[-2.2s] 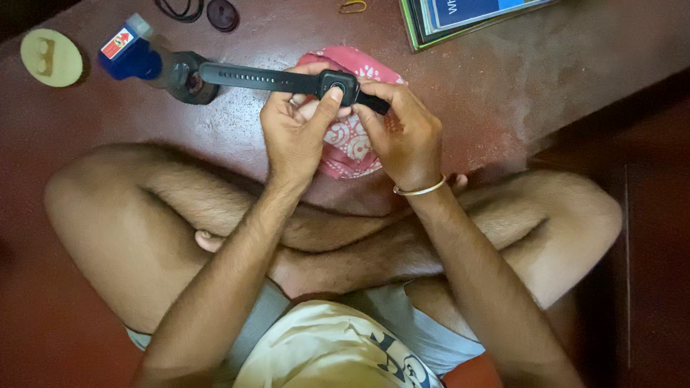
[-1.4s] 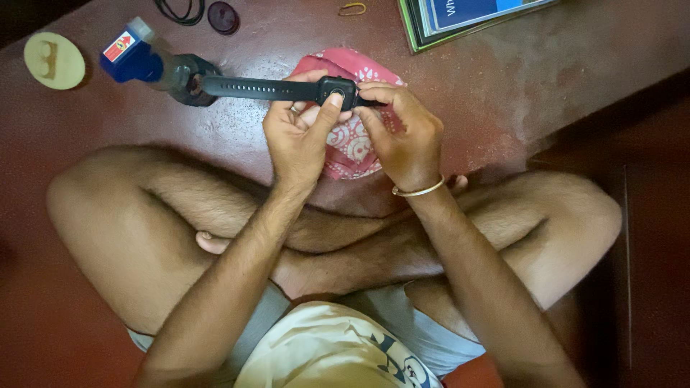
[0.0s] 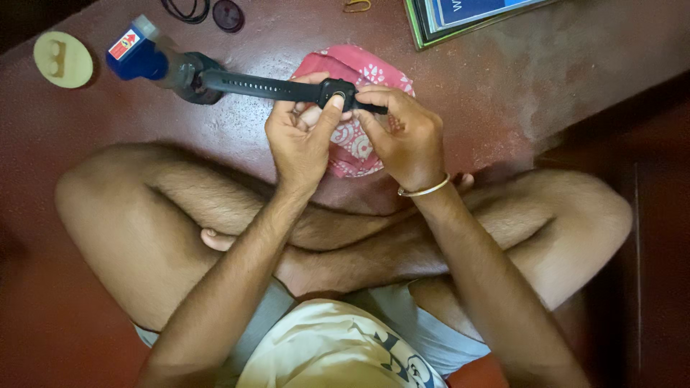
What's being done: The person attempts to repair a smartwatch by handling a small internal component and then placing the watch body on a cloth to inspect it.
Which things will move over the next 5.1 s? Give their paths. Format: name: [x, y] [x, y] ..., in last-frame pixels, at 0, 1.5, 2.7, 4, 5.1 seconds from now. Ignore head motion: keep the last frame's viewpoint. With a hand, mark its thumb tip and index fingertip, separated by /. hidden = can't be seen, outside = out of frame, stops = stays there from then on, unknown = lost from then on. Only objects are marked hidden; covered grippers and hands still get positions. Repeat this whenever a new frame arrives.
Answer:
right hand: [357, 112]/[362, 94] [360, 115]/[379, 96] [369, 115]/[366, 108] [357, 110]/[367, 87] [364, 108]/[375, 88]

